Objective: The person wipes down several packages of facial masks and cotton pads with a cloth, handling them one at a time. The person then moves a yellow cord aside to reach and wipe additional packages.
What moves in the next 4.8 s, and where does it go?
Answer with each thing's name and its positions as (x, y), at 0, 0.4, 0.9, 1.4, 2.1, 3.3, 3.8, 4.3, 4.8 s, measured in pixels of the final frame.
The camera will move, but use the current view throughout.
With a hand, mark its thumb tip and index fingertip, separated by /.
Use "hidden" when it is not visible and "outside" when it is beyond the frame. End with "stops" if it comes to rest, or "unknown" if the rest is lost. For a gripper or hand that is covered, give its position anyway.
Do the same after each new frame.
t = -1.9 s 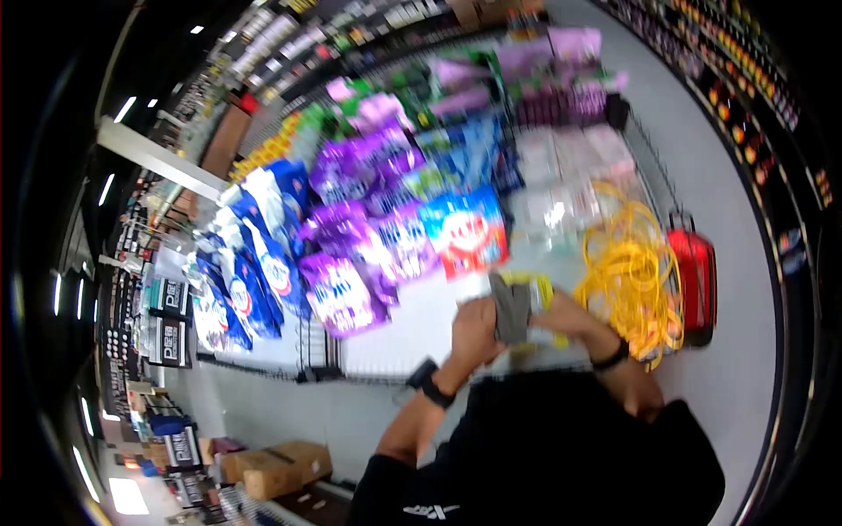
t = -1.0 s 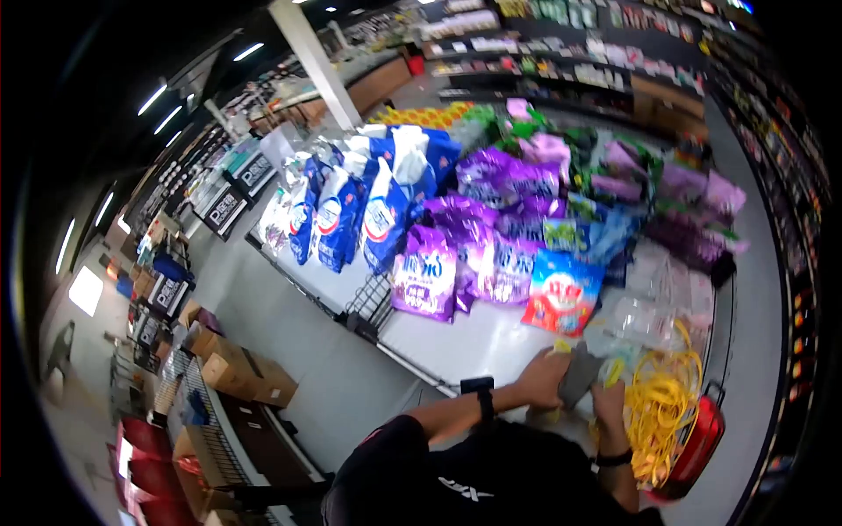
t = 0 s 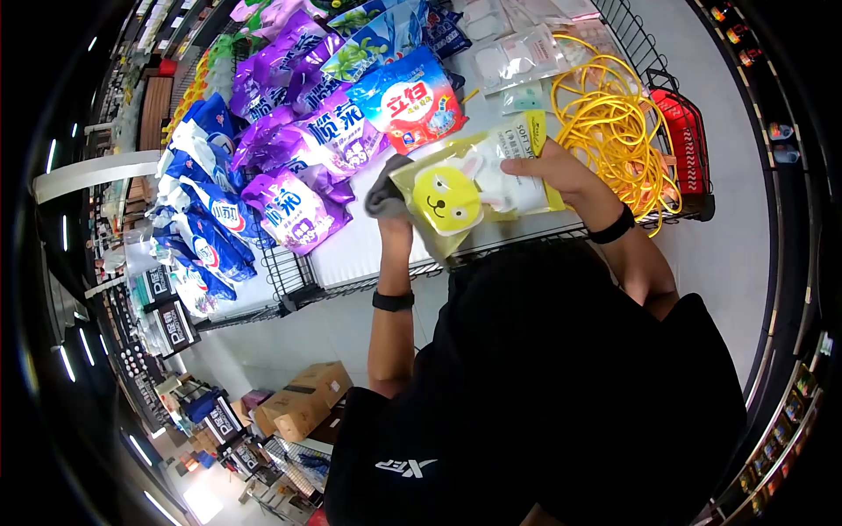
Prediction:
gray cloth: (388, 192) (420, 224) (364, 234) (316, 263) (352, 233) (437, 223) (422, 228) (450, 222) (386, 215)
yellow cartoon cotton pad pack: (476, 184) (468, 173) (494, 150) (520, 142) stops
pale pink cotton pad pack: (520, 59) (520, 59) (520, 59) (522, 49) (370, 240) (434, 153) (414, 160) (468, 117) (488, 163)
left hand: (401, 193)/(400, 169) (426, 211)/(425, 189) (390, 229)/(380, 215) (337, 252)/(291, 225) (421, 224)/(371, 180) (465, 194)/(455, 163) (413, 194)/(437, 174) (480, 211)/(466, 182) (414, 210)/(411, 195)
right hand: (502, 166)/(490, 145) (479, 177)/(482, 155) (510, 139)/(528, 121) (526, 57)/(534, 57) (424, 330)/(380, 224) (444, 140)/(435, 74) (412, 153)/(414, 99) (470, 107)/(480, 92) (502, 145)/(511, 123)

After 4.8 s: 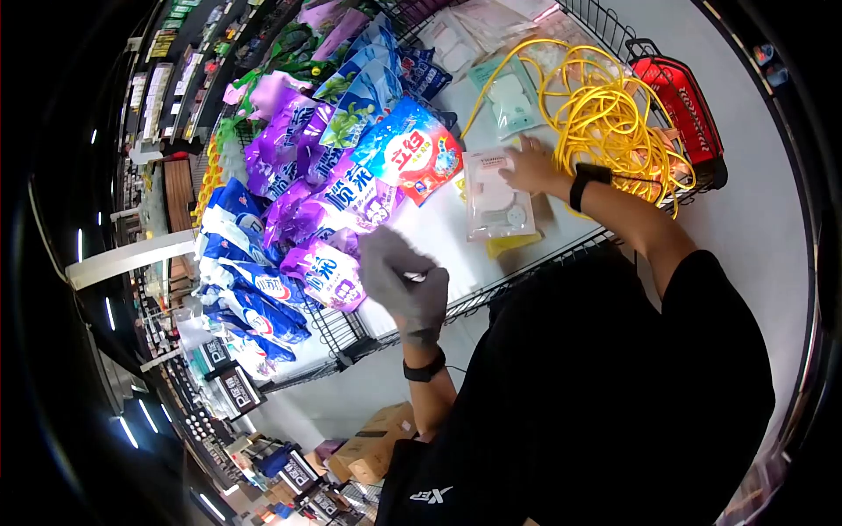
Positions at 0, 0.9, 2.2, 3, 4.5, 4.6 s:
gray cloth: (401, 280) (321, 306) (362, 309) (447, 295) (404, 266) (394, 284)
pale pink cotton pad pack: (497, 193) (515, 218) (515, 218) (515, 218) hidden hidden
mint green cotton pad pack: (507, 95) (479, 153) (406, 244) (458, 222) (503, 145) (503, 145)
clear Vitamin cotton pad pack: hidden hidden hidden hidden (390, 203) (390, 235)
left hand: (426, 269)/(419, 258) (320, 287)/(285, 289) (365, 245)/(339, 240) (492, 239)/(481, 211) (443, 218)/(423, 194) (440, 227)/(420, 200)
right hand: (505, 173)/(508, 148) (515, 174)/(508, 156) (441, 189)/(409, 200) (431, 173)/(443, 144) (452, 278)/(434, 269) (446, 306)/(420, 304)

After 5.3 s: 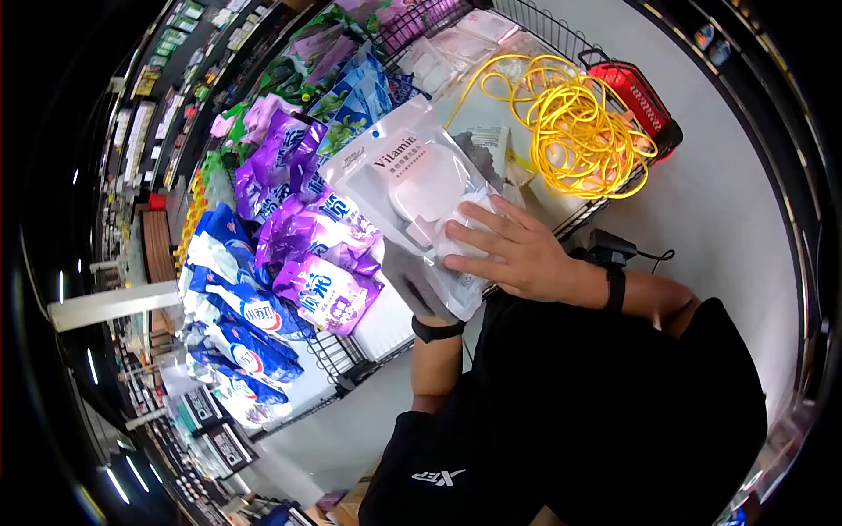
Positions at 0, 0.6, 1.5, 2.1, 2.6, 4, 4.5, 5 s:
gray cloth: (414, 279) (515, 177) (514, 140) (506, 231) (474, 229) (392, 217) (361, 257) (472, 189)
clear Vitamin cotton pad pack: (414, 197) (574, 124) (571, 103) (522, 163) (477, 181) (422, 178) stops
clear Vitamin cotton pad pack: hidden hidden hidden hidden hidden (493, 123) (510, 138) (514, 173)
left hand: (411, 241)/(436, 208) (480, 128)/(486, 107) (551, 155)/(532, 126) (500, 208)/(483, 194) (460, 211)/(464, 205) (415, 244)/(407, 227) (356, 274)/(326, 264) (497, 165)/(497, 152)
right hand: (488, 268)/(450, 258) (616, 151)/(598, 122) (581, 121)/(568, 114) (556, 160)/(545, 159) (503, 169)/(496, 185) (540, 108)/(519, 99) (557, 111)/(523, 97) (496, 110)/(485, 86)

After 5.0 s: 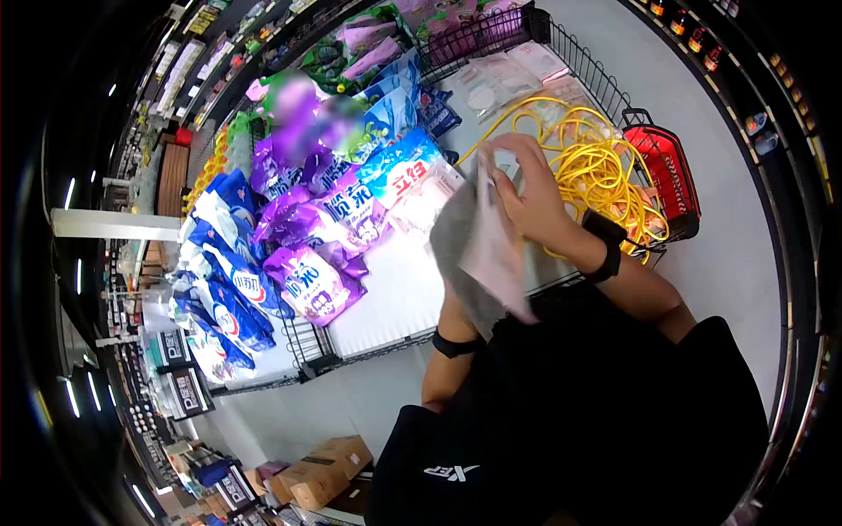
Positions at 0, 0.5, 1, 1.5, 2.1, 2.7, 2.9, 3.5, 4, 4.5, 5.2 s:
gray cloth: (457, 243) (469, 229) (502, 227) (518, 264) (501, 281) (522, 218) (510, 197) (434, 214) (466, 215) (489, 230) (464, 225)
clear Vitamin cotton pad pack: (497, 243) (504, 253) (507, 189) (477, 184) (500, 219) (524, 138) (536, 169) (494, 196) (527, 206) (527, 205) (519, 209)
left hand: (486, 227)/(493, 210) (488, 208)/(497, 191) (500, 219)/(516, 212) (481, 224)/(495, 197) (523, 280)/(505, 194) (584, 252)/(550, 181) (558, 239)/(550, 188) (439, 210)/(443, 195) (468, 204)/(463, 188) (474, 189)/(495, 172) (445, 198)/(454, 181)
right hand: (499, 174)/(495, 146) (466, 248)/(454, 201) (497, 143)/(479, 171) (513, 156)/(512, 158) (503, 233)/(500, 202) (539, 118)/(504, 78) (554, 148)/(507, 122) (568, 163)/(526, 165) (551, 197)/(546, 169) (562, 189)/(534, 177) (552, 211)/(534, 182)

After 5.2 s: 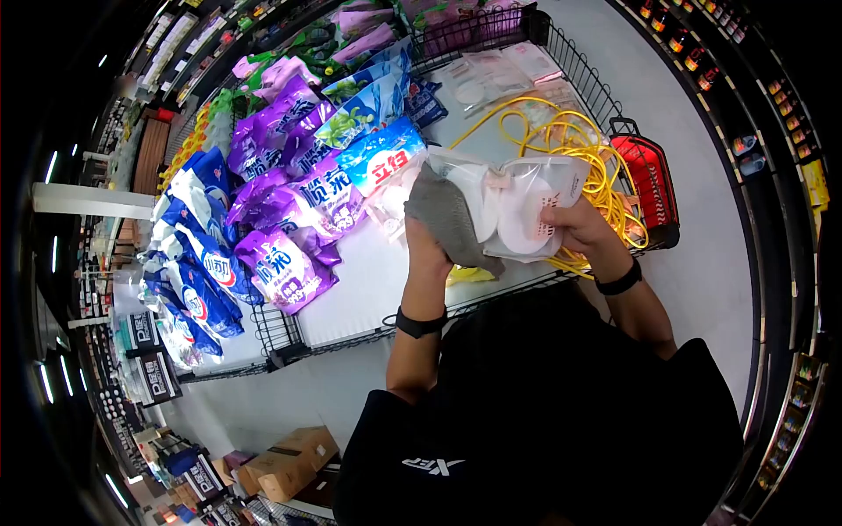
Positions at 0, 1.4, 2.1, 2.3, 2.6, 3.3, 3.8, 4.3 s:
gray cloth: (447, 218) (415, 247) (361, 207) (322, 203) (275, 258) (453, 275) (479, 213) (466, 252)
clear Vitamin cotton pad pack: (507, 206) (467, 237) (430, 197) stops
clear Vitamin cotton pad pack: (500, 74) (500, 74) (500, 74) (501, 73) (498, 99) (483, 208) (439, 278) (504, 189)
yellow cord: (595, 181) (595, 181) (558, 192) (572, 188) stops
left hand: (431, 189)/(441, 173) (413, 231)/(414, 219) (374, 225)/(355, 206) (340, 203)/(315, 184) (287, 246)/(268, 246) (439, 249)/(460, 233) (426, 229)/(445, 211) (501, 211)/(503, 192)
right hand: (541, 211)/(523, 180) (498, 235)/(486, 216) (484, 108)/(492, 94) (495, 110)/(501, 96) (508, 93)/(513, 87) (444, 326)/(417, 273) (503, 374)/(452, 366) (545, 274)/(542, 190)

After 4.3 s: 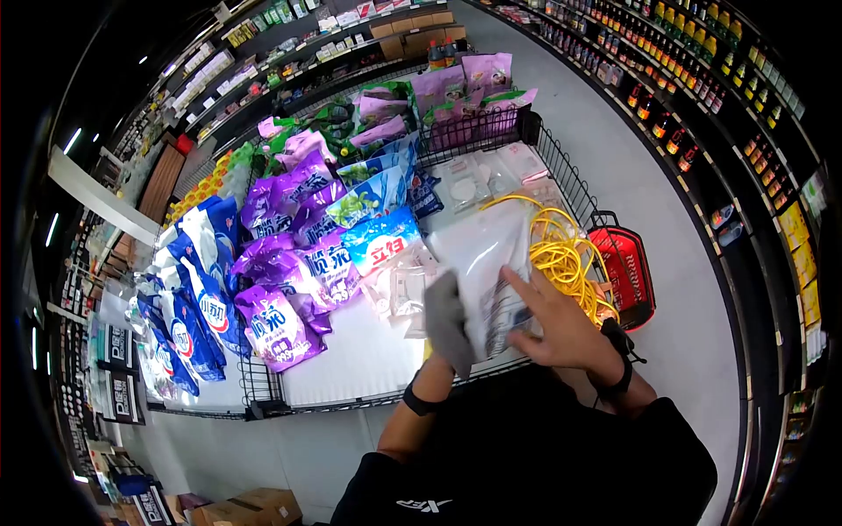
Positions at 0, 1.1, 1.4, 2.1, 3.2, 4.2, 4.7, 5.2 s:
gray cloth: (447, 322) (459, 339) (401, 328) (316, 277) (455, 306) (421, 297) (507, 325) (449, 327)
clear Vitamin cotton pad pack: (484, 276) (470, 306) (427, 314) (384, 276) stops
clear Vitamin cotton pad pack: (462, 184) (462, 184) (462, 184) (462, 179) (428, 242) (451, 310) (526, 320) (541, 244)
left hand: (477, 290)/(481, 276) (471, 312)/(472, 294) (401, 325)/(405, 312) (336, 279)/(306, 272) (443, 281)/(454, 272) (481, 309)/(462, 267) (488, 320)/(486, 293) (448, 311)/(443, 274)
right hand: (512, 342)/(511, 274) (474, 312)/(462, 295) (466, 306)/(469, 290) (462, 187)/(486, 180) (470, 276)/(487, 237) (494, 351)/(463, 318) (550, 321)/(525, 314) (574, 270)/(556, 241)

